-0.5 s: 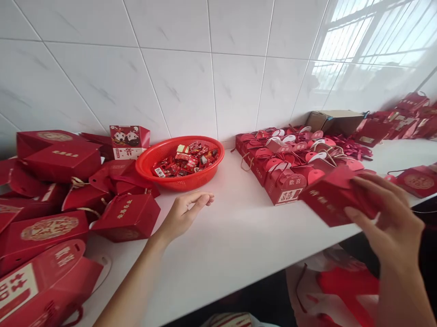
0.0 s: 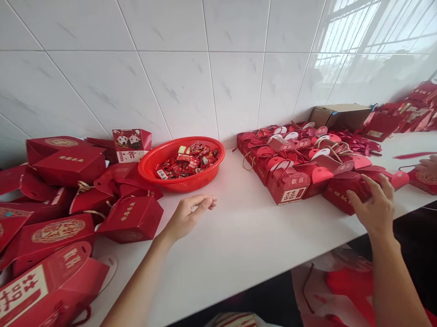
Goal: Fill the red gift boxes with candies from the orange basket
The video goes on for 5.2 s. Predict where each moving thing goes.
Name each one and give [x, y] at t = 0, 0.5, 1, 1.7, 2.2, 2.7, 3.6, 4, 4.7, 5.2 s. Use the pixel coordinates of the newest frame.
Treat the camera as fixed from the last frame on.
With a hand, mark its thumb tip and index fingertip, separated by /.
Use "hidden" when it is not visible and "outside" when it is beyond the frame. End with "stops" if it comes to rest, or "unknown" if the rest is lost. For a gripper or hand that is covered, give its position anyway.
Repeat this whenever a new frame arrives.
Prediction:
red gift box with cream label and red cord handles: [46, 291] [46, 291] [46, 291] [32, 318] [174, 235] [198, 214] [202, 212] [203, 210] [202, 213] [204, 214]
left hand: [212, 199]/[217, 204] [212, 203]/[216, 203] [105, 237]/[91, 219] [23, 284]/[46, 262] [160, 199]/[174, 195] [198, 184]/[209, 186] [201, 192]/[203, 194] [205, 199]/[202, 187] [167, 220]/[192, 191] [173, 223]/[191, 191]
right hand: [345, 187]/[359, 174] [262, 181]/[259, 165] [216, 209]/[206, 202] [216, 213]/[208, 209] [215, 204]/[204, 196] [205, 207]/[206, 187] [203, 210]/[193, 200] [210, 210]/[205, 201] [224, 207]/[218, 195] [226, 206]/[223, 194]

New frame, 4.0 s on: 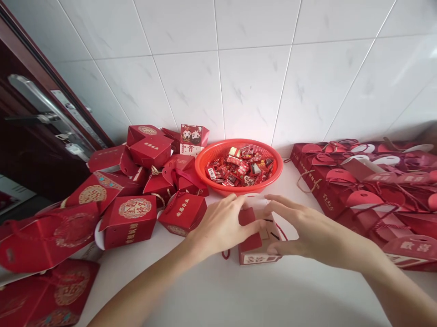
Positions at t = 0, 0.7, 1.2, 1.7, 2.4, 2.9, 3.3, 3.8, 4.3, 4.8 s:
red gift box with cream label and red cord handles: [259, 236] [256, 238] [257, 238] [257, 238] [257, 235] [259, 231] [250, 227] [251, 231] stops
bunch of red candy packets: hidden hidden hidden hidden hidden hidden hidden hidden [277, 156] [314, 163]
left hand: [263, 222]/[256, 202] [218, 230]/[245, 203] [223, 237]/[243, 202] [224, 237]/[243, 202] [241, 238]/[239, 215] [239, 240]/[227, 233] [231, 211]/[229, 200] [246, 174]/[244, 169] [282, 158]/[276, 155] [250, 183]/[253, 184]
right hand: [270, 242]/[264, 226] [284, 240]/[275, 220] [287, 240]/[279, 219] [285, 244]/[275, 216] [274, 227]/[265, 200] [288, 257]/[262, 200] [279, 250]/[261, 194] [284, 206]/[271, 181] [286, 168]/[280, 161] [312, 157]/[303, 158]

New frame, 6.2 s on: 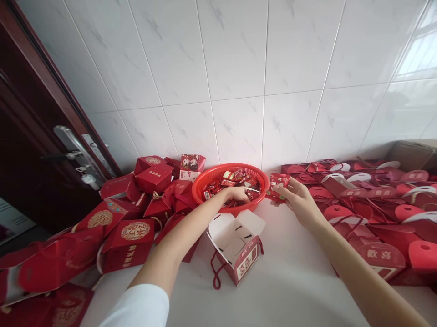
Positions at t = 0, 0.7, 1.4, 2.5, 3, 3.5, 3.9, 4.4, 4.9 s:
left hand: [247, 206]/[254, 201] [247, 198]/[248, 189] [237, 187]/[233, 186] [231, 188]/[232, 184] [235, 197]/[239, 193] [234, 198]/[231, 194] [236, 205]/[232, 198] [256, 183]/[253, 178] [269, 172]/[260, 185]

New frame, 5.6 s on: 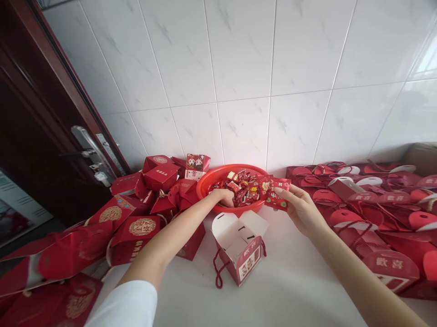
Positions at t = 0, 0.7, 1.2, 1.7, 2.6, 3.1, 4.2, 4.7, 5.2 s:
red gift box with cream label and red cord handles: [240, 248] [240, 248] [240, 248] [240, 248] [240, 248] [239, 252] [237, 270] [243, 267] [242, 271]
bunch of red candy packets: [275, 193] [274, 194] [276, 193] [276, 194] [277, 193] [260, 209] [242, 275] stops
small red wrapped candy: hidden hidden hidden hidden [245, 190] [228, 253] stops
right hand: [274, 188]/[270, 188] [273, 189]/[269, 189] [274, 188]/[272, 188] [275, 190]/[271, 189] [275, 189]/[271, 186] [258, 207]/[253, 206] [241, 248]/[229, 235] [258, 243]/[253, 221] [268, 285]/[238, 237]

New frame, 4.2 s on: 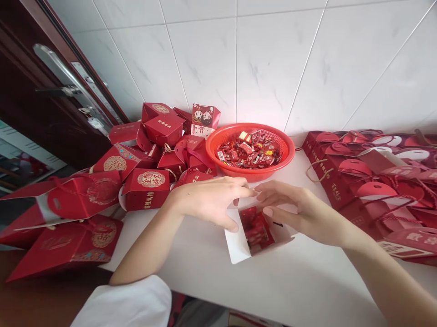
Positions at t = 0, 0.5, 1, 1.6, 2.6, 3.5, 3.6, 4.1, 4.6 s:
red gift box with cream label and red cord handles: [258, 229] [261, 226] [262, 230] [263, 230] [261, 228] [268, 217] [269, 217] [277, 207] [290, 211]
right hand: [265, 210]/[250, 196] [285, 207]/[278, 184] [287, 244]/[260, 199] [281, 273]/[254, 203] [270, 226]/[283, 220] [288, 198]/[290, 205] [287, 199]/[289, 205] [299, 187]/[289, 184] [287, 182]/[283, 185]

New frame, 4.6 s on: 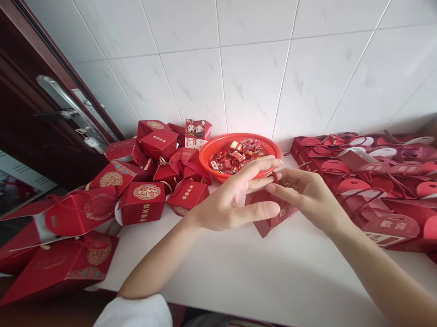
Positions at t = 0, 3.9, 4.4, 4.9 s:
red gift box with round flaps and gold emblem: [79, 211] [79, 211] [86, 202] [92, 193]

